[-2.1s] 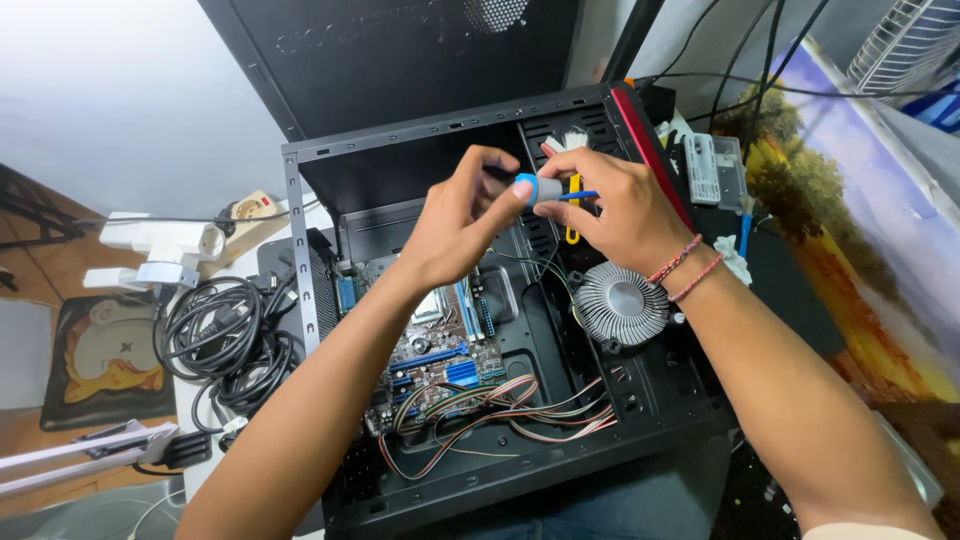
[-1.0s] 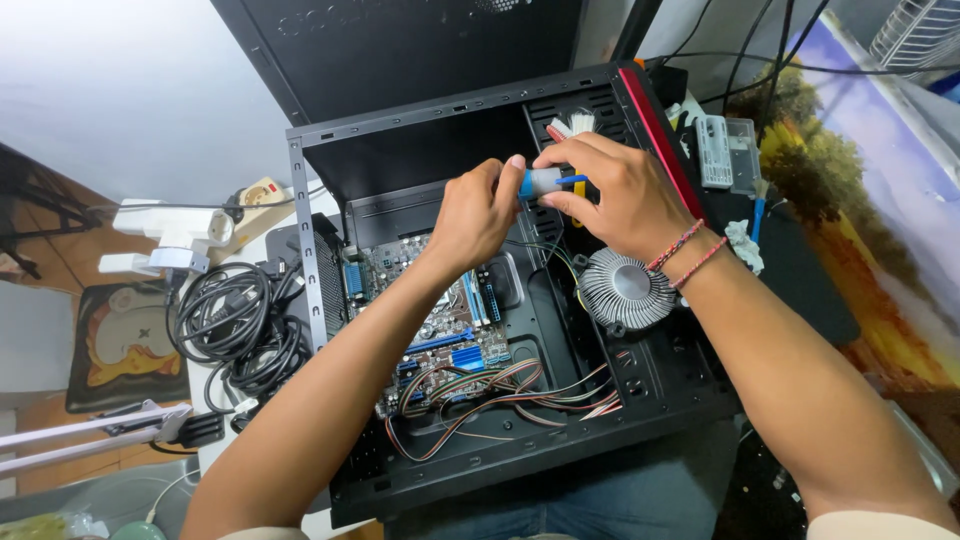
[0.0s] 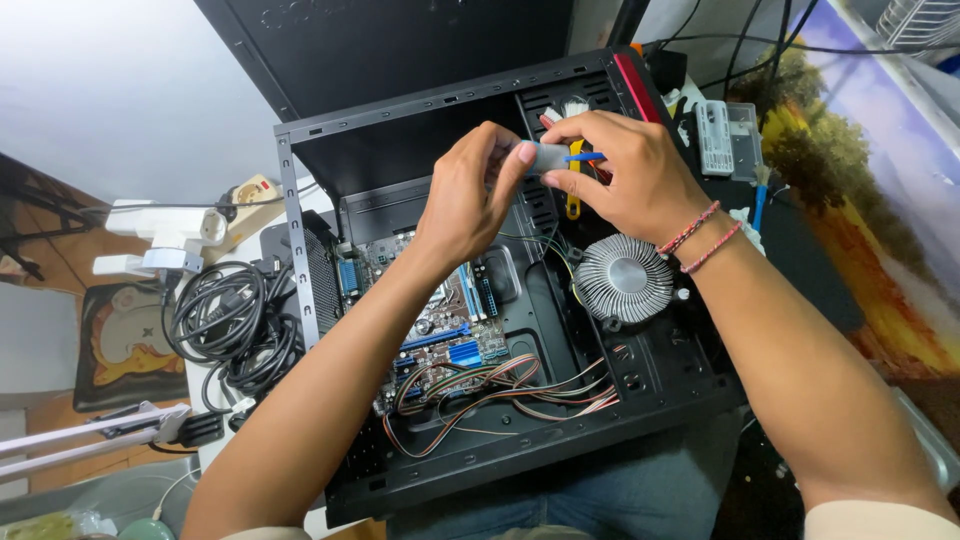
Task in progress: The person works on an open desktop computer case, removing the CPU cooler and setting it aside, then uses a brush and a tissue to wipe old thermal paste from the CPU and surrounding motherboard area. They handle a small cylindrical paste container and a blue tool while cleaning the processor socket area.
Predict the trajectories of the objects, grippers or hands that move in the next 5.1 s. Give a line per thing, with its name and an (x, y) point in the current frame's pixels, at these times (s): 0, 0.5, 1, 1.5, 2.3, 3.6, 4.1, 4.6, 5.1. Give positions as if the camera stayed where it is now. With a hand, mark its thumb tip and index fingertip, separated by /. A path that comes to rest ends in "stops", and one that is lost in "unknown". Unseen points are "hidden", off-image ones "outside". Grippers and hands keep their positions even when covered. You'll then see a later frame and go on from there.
small gray thermal paste jar: (550, 158) (551, 139) (575, 107) (565, 120) (546, 141) (372, 257) (373, 251) (376, 246) (381, 248)
blue jar cap: (514, 148) (511, 138) (535, 166) (542, 165) stops
thin blue spatula tool: (586, 156) (599, 149) (618, 130) (610, 137) (598, 154) (432, 204) (407, 224) (420, 228) (390, 243)
left hand: (532, 149)/(514, 153) (508, 140)/(508, 125) (543, 178)/(525, 154) (546, 185)/(528, 151) (552, 196)/(517, 128) (385, 273)/(355, 242) (377, 260)/(357, 230) stops
right hand: (547, 181)/(551, 139) (560, 158)/(565, 122) (576, 130)/(579, 95) (569, 142)/(574, 102) (550, 164)/(558, 124) (407, 210)/(409, 210) (424, 232)/(383, 204) (432, 231)/(431, 214) (415, 248)/(406, 235)

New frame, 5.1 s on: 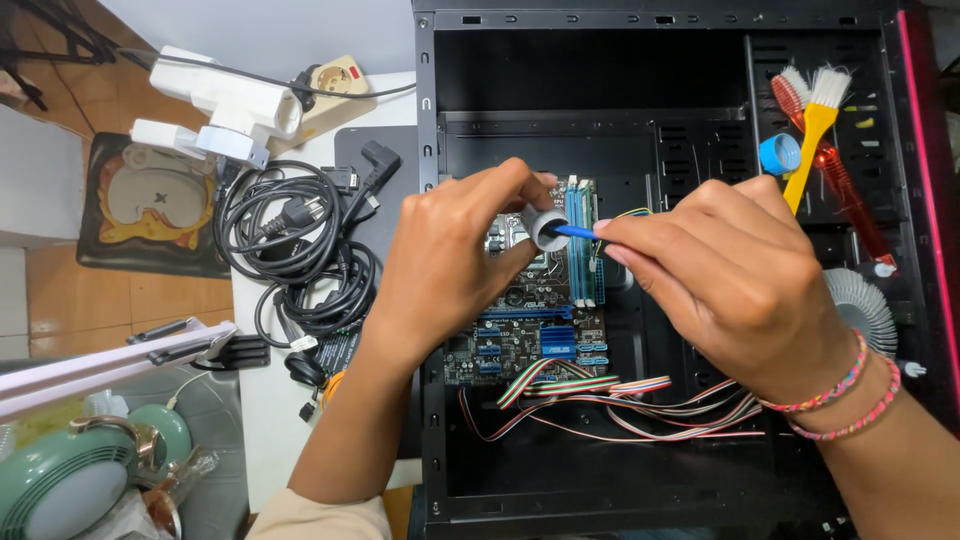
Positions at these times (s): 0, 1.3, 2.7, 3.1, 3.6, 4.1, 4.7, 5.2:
small gray thermal paste jar: (546, 228) (540, 229) (541, 227) (530, 216) (512, 201) (519, 204) (524, 207) (524, 211)
thin blue spatula tool: (579, 233) (564, 247) (581, 239) (599, 229) (603, 199) (553, 246) (554, 236) (552, 247)
left hand: (532, 240)/(532, 198) (522, 242)/(540, 203) (524, 243)/(545, 204) (522, 235)/(529, 194) (512, 216)/(505, 182) (517, 228)/(513, 185) stops
right hand: (610, 249)/(612, 230) (590, 268)/(585, 243) (615, 227)/(607, 224) (638, 217)/(615, 220) (631, 196)/(633, 179) (573, 245)/(566, 243) (575, 241)/(561, 233) (570, 244)/(578, 244)

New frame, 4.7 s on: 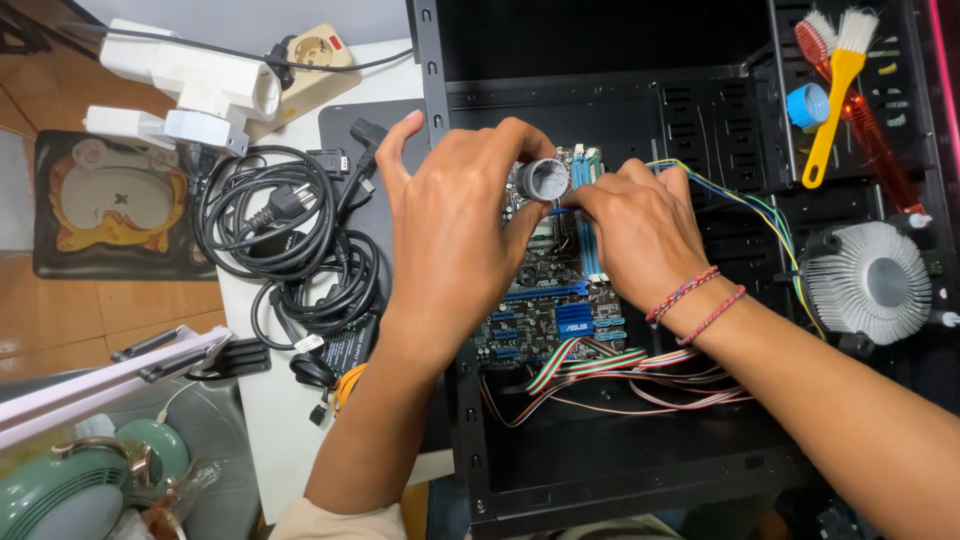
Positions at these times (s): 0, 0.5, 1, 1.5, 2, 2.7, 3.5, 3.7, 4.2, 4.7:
right hand: (587, 214)/(571, 207) (578, 218)/(586, 218) (581, 219)/(590, 215) (583, 221)/(586, 217) stops

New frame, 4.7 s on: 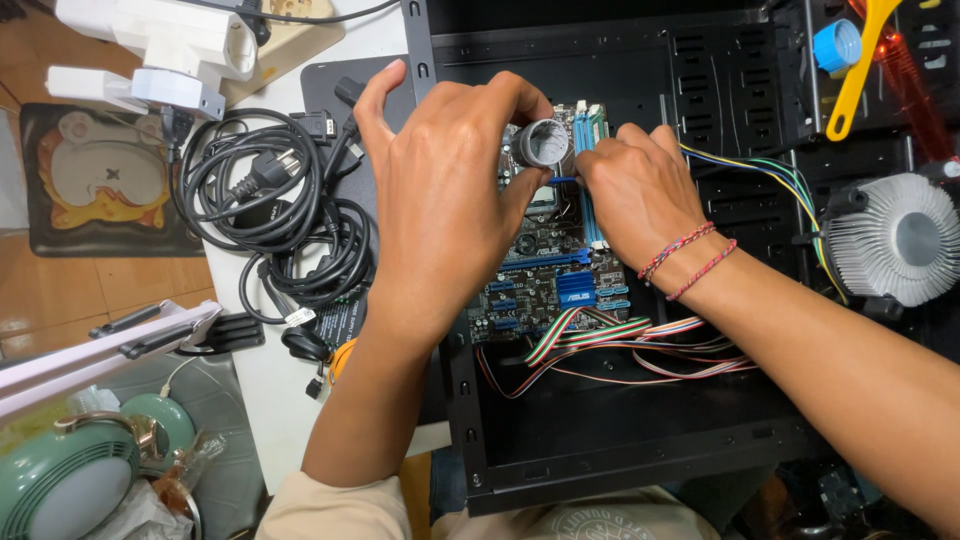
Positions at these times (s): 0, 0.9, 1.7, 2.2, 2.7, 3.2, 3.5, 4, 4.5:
small gray thermal paste jar: (542, 143) (555, 163) (568, 168) (568, 166) (568, 166) (566, 167) (565, 165) (562, 169) (549, 163)
thin blue spatula tool: (566, 179) hidden hidden hidden hidden hidden hidden hidden (601, 117)
left hand: (544, 159)/(531, 118) (541, 175)/(549, 137) (554, 183)/(566, 139) (549, 186)/(568, 139) (553, 183)/(563, 142) (549, 186)/(563, 144) (550, 182)/(569, 138) (540, 190)/(565, 136) (553, 190)/(543, 140)
right hand: (589, 177)/(589, 183) (591, 179)/(587, 182) (591, 176)/(589, 176) (610, 162)/(599, 163) (599, 171)/(595, 177) (607, 166)/(598, 169) (597, 167)/(587, 159) (604, 165)/(594, 163) (619, 136)/(630, 129)

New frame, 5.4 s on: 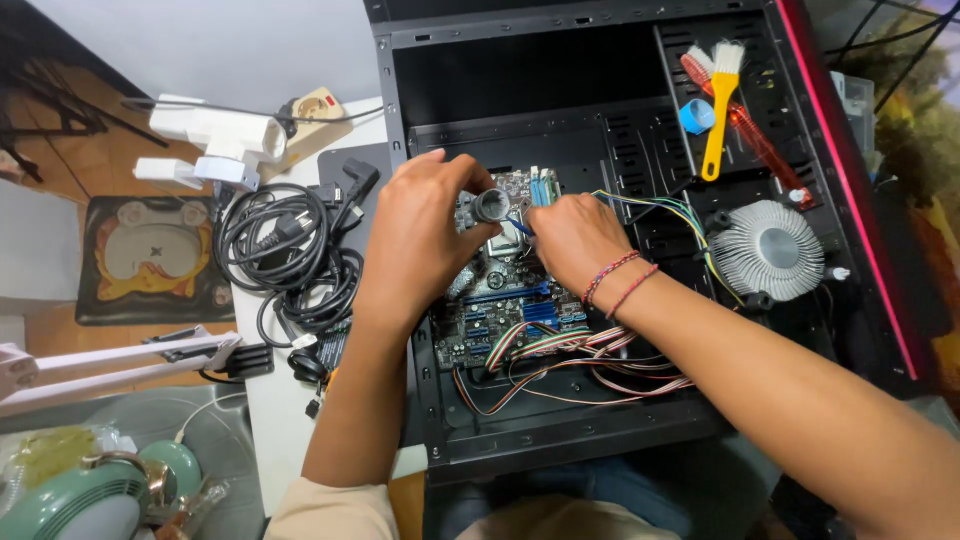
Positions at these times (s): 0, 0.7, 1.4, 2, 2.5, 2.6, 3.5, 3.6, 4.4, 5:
small gray thermal paste jar: (489, 207) (496, 205) (496, 206) (494, 207) (495, 207) (496, 207) (495, 207) (496, 208) (495, 211) (645, 142)
thin blue spatula tool: (521, 226) (522, 238) (524, 242) (523, 243) (528, 237) (526, 237) (519, 240) (520, 241) (546, 214) (767, 51)
left hand: (496, 226)/(481, 189) (499, 220)/(486, 184) (496, 220)/(486, 187) (494, 221)/(483, 188) (496, 225)/(485, 188) (497, 224)/(484, 188) (497, 222)/(484, 189) (496, 225)/(485, 189) (499, 236)/(490, 190) (640, 174)/(650, 125)
right hand: (539, 239)/(547, 233) (533, 249)/(547, 245) (539, 247)/(546, 247) (543, 254)/(552, 251) (548, 241)/(551, 239) (546, 244)/(550, 241) (534, 247)/(535, 242) (536, 248)/(541, 245) (558, 227)/(565, 222) (771, 82)/(768, 69)

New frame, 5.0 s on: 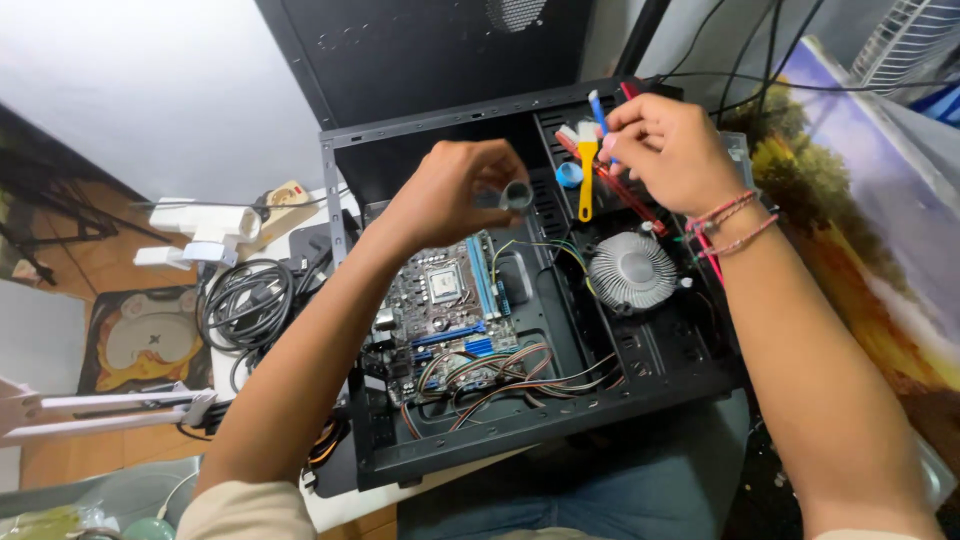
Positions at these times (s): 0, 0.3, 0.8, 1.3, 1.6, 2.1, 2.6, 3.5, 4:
small gray thermal paste jar: (514, 197) (595, 126) (619, 119) (617, 118) (625, 117) (620, 123) (605, 136) (613, 137) (615, 134)
blue jar cap: (569, 175) (569, 175) (569, 175) (569, 175) (569, 175) (573, 160) (582, 129) (598, 131) (597, 127)
thin blue spatula tool: (602, 120) (652, 95) (661, 84) (665, 93) (672, 94) (666, 98) (654, 107) stops
left hand: (517, 221)/(515, 183) (602, 157)/(600, 117) (617, 149)/(619, 65) (612, 147)/(613, 61) (598, 172)/(606, 90) (573, 180)/(584, 114) (584, 154)/(593, 74) (599, 148)/(603, 115) (605, 138)/(593, 116)
right hand: (610, 142)/(607, 132) (646, 115)/(643, 111) (655, 102)/(644, 117) (622, 137)/(661, 122) (627, 130)/(665, 120) (622, 135)/(664, 126) (613, 148)/(655, 134) (610, 150)/(655, 134) (609, 154)/(642, 128)

